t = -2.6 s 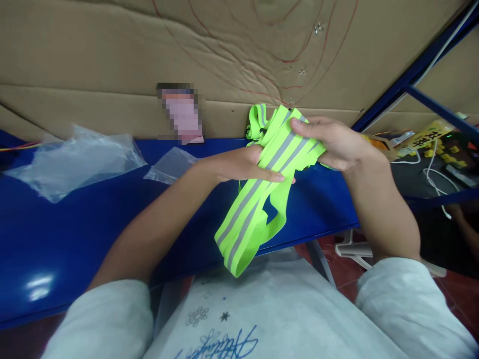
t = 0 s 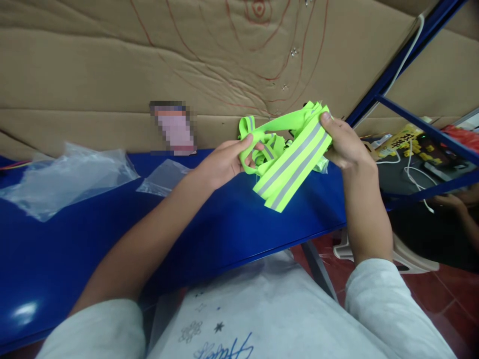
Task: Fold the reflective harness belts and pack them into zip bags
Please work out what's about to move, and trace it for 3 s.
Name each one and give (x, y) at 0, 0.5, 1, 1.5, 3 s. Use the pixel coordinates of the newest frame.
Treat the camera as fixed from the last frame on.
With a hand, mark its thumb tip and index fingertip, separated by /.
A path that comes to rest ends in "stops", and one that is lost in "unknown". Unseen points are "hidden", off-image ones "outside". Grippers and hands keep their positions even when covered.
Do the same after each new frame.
neon green reflective harness belt: (290, 158) (290, 154) (279, 164) (273, 163) (276, 173)
left hand: (258, 134)/(257, 149) (266, 171)/(266, 150) (270, 150)/(267, 137) (279, 167)/(278, 137) (279, 170)/(276, 146)
right hand: (320, 113)/(304, 126) (310, 119)/(299, 131) (283, 136)/(279, 140) (268, 137)/(272, 138) (263, 156)/(268, 145)

